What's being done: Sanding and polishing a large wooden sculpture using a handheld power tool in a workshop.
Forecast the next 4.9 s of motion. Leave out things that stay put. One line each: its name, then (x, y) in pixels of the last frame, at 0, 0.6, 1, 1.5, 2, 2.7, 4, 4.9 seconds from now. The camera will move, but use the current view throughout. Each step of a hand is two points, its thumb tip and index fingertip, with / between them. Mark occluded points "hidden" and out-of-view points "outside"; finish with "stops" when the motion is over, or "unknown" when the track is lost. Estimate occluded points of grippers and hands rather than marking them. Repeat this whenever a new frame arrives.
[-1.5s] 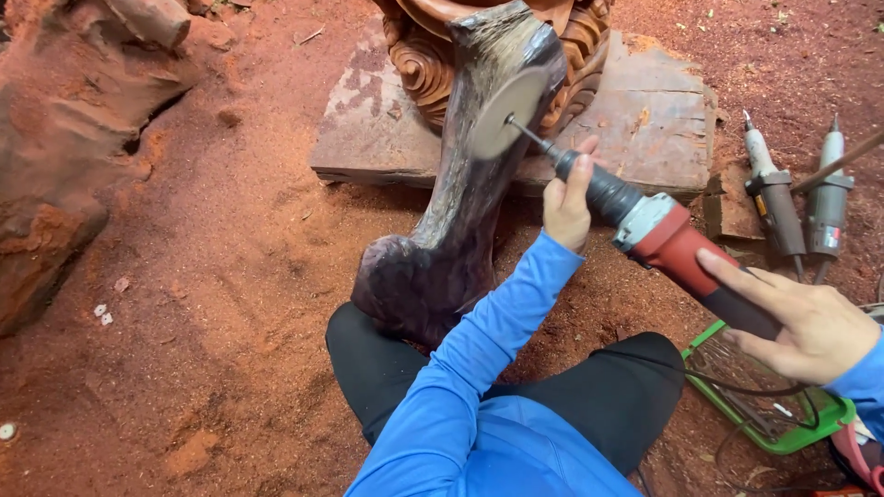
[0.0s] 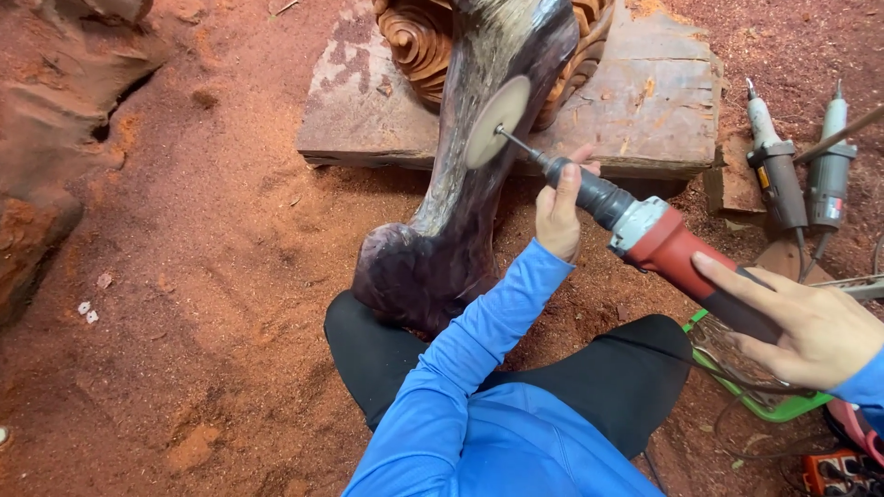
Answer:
red and black grinder with sanding disc: (639, 226) (632, 230) (691, 152) (661, 197) (660, 202) (683, 211) (636, 232) (675, 205)
left hand: (569, 171)/(593, 163) (562, 176)/(581, 159) (602, 133)/(624, 122) (576, 149)/(603, 146) (585, 137)/(611, 137) (635, 136)/(647, 138) (583, 179)/(594, 176) (637, 124)/(637, 128)
right hand: (755, 342)/(707, 257) (757, 334)/(705, 253) (794, 172)/(787, 162) (782, 295)/(759, 246) (756, 318)/(751, 238) (757, 332)/(763, 253) (733, 344)/(723, 263) (756, 340)/(748, 261)

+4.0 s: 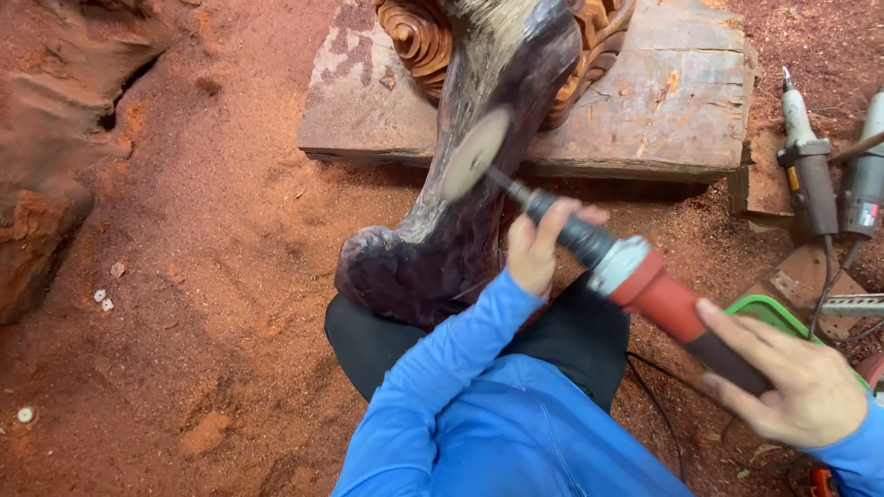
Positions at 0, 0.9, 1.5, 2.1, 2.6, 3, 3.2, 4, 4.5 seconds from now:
red and black grinder with sanding disc: (620, 266) (661, 242) (649, 231) (641, 252) (624, 265) (615, 278) (592, 320) (626, 255) (627, 254)
left hand: (564, 213)/(577, 207) (620, 160)/(622, 160) (616, 146)/(617, 150) (611, 166)/(612, 167) (589, 181)/(600, 182) (564, 210)/(581, 213) (534, 262)/(548, 262) (573, 184)/(595, 187) (573, 187)/(587, 185)
right hand: (719, 385)/(711, 301) (743, 382)/(738, 301) (710, 371)/(718, 288) (694, 392)/(709, 309) (683, 407)/(687, 333) (696, 422)/(680, 344) (694, 438)/(667, 372) (710, 382)/(693, 318) (709, 377)/(695, 315)

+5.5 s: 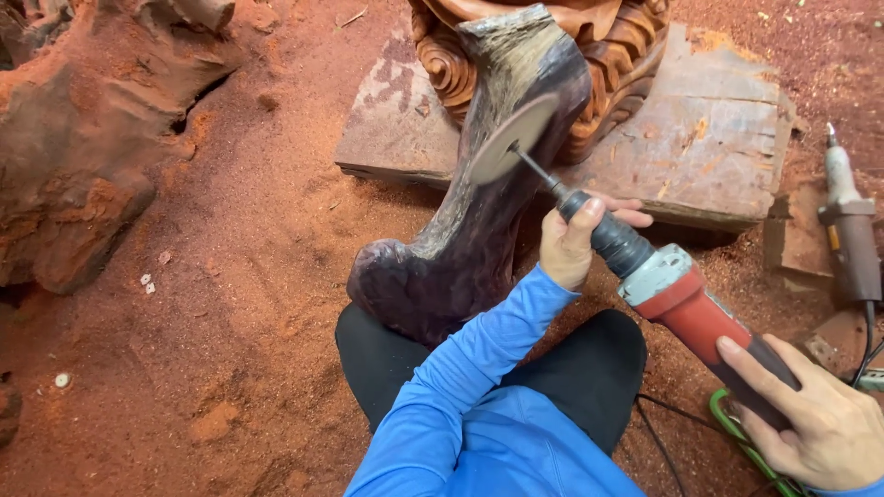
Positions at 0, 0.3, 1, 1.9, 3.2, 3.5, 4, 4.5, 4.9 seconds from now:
red and black grinder with sanding disc: (655, 276) (677, 262) (671, 249) (629, 284) (567, 293) (564, 315) (572, 333) (571, 310) (567, 318)
left hand: (597, 205)/(616, 205) (606, 197)/(627, 197) (601, 183)/(608, 146) (566, 226)/(586, 230) (580, 222)/(554, 181) (571, 249)/(548, 217) (568, 273)/(551, 249) (577, 246)/(560, 235) (566, 255)/(542, 218)
right hand: (752, 412)/(731, 343) (800, 400)/(758, 328) (822, 394)/(767, 314) (754, 402)/(716, 331) (571, 400)/(598, 334) (572, 423)/(594, 356) (581, 416)/(606, 363) (577, 403)/(607, 343) (579, 410)/(602, 351)

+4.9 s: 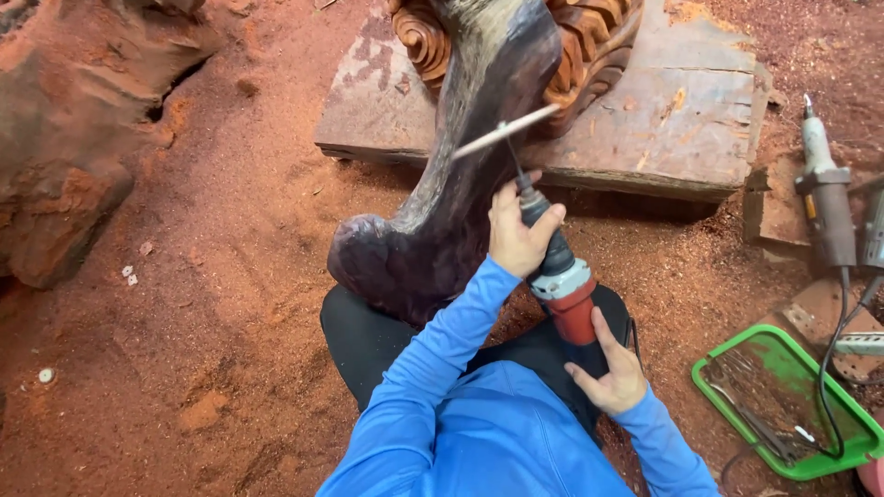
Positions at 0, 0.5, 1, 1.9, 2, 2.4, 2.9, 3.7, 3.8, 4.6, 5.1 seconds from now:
red and black grinder with sanding disc: (561, 280) (563, 271) (669, 197) (635, 193) (647, 187) (624, 202) (614, 206) (612, 215) (617, 212) (618, 202) (624, 204)
left hand: (559, 214)/(535, 177) (556, 200)/(540, 166) (615, 98)/(610, 71) (572, 114)/(576, 90) (587, 104)/(590, 76) (559, 136)/(566, 109) (543, 138)/(556, 116) (532, 152)/(554, 132) (535, 148)/(555, 129) (530, 140)/(553, 128) (532, 140)/(553, 124)
right hand: (572, 372)/(596, 313) (585, 362)/(605, 300) (747, 340)/(784, 264) (738, 332)/(750, 259) (736, 335)/(750, 260) (741, 337)/(736, 260) (740, 341)/(735, 259) (747, 357)/(733, 275) (753, 357)/(742, 274) (762, 351)/(753, 265) (772, 355)/(766, 268)

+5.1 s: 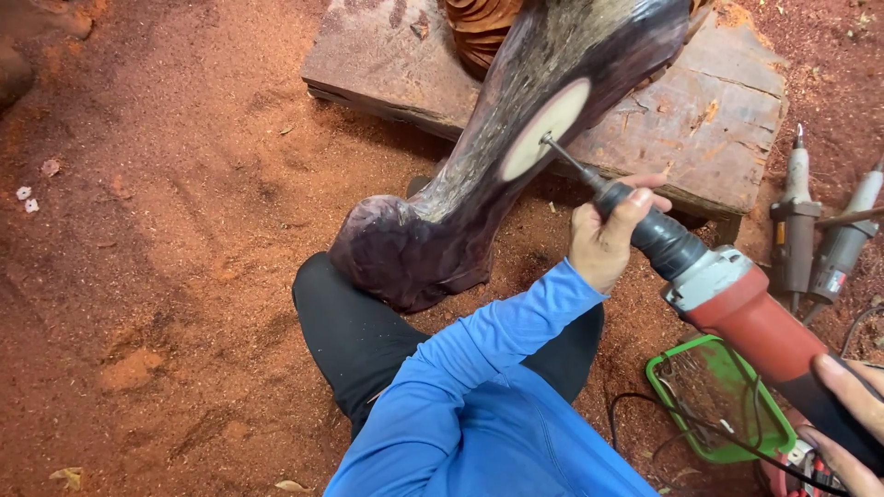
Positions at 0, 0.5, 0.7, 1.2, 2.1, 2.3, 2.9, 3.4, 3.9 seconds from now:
red and black grinder with sanding disc: (707, 279) (693, 283) (641, 295) (640, 290) (671, 259) (659, 261) (628, 259) (630, 270) (633, 256)
left hand: (642, 201)/(656, 181) (628, 209)/(641, 190) (585, 232)/(595, 218) (594, 224)/(596, 205) (675, 172)/(670, 112) (655, 176)/(652, 170) (609, 181)/(600, 130) (605, 196)/(603, 158) (608, 178)/(611, 147)
right hand: (808, 441)/(823, 363) (799, 440)/(806, 365) (762, 433)/(753, 358) (743, 422)/(739, 349) (690, 391)/(731, 332) (687, 390)/(719, 333) (676, 384)/(696, 328) (680, 396)/(700, 338) (679, 387)/(704, 327)

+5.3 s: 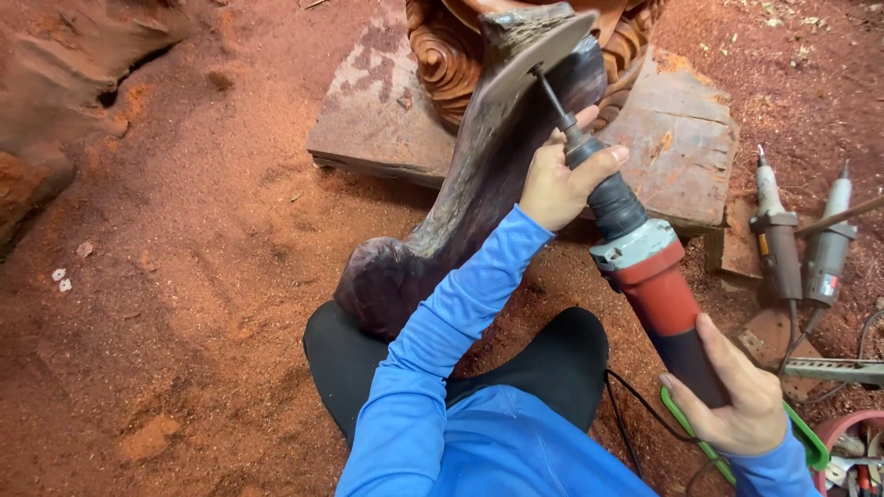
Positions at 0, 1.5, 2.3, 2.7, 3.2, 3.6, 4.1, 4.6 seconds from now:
red and black grinder with sanding disc: (633, 247) (592, 273) (598, 285) (589, 283) (588, 280) (573, 292) (578, 265) (567, 265)
left hand: (617, 160)/(601, 124) (558, 207)/(543, 161) (560, 219)/(565, 219) (550, 219)/(557, 217) (543, 216)/(548, 204) (521, 235)/(512, 194) (531, 205)/(526, 173) (515, 207)/(518, 175)
right hand: (673, 387)/(706, 316) (658, 390)/(669, 332) (663, 406)/(671, 347) (663, 405)/(665, 346) (667, 404)/(670, 338) (669, 407)/(660, 342) (656, 391)/(660, 321) (654, 389)/(648, 316)

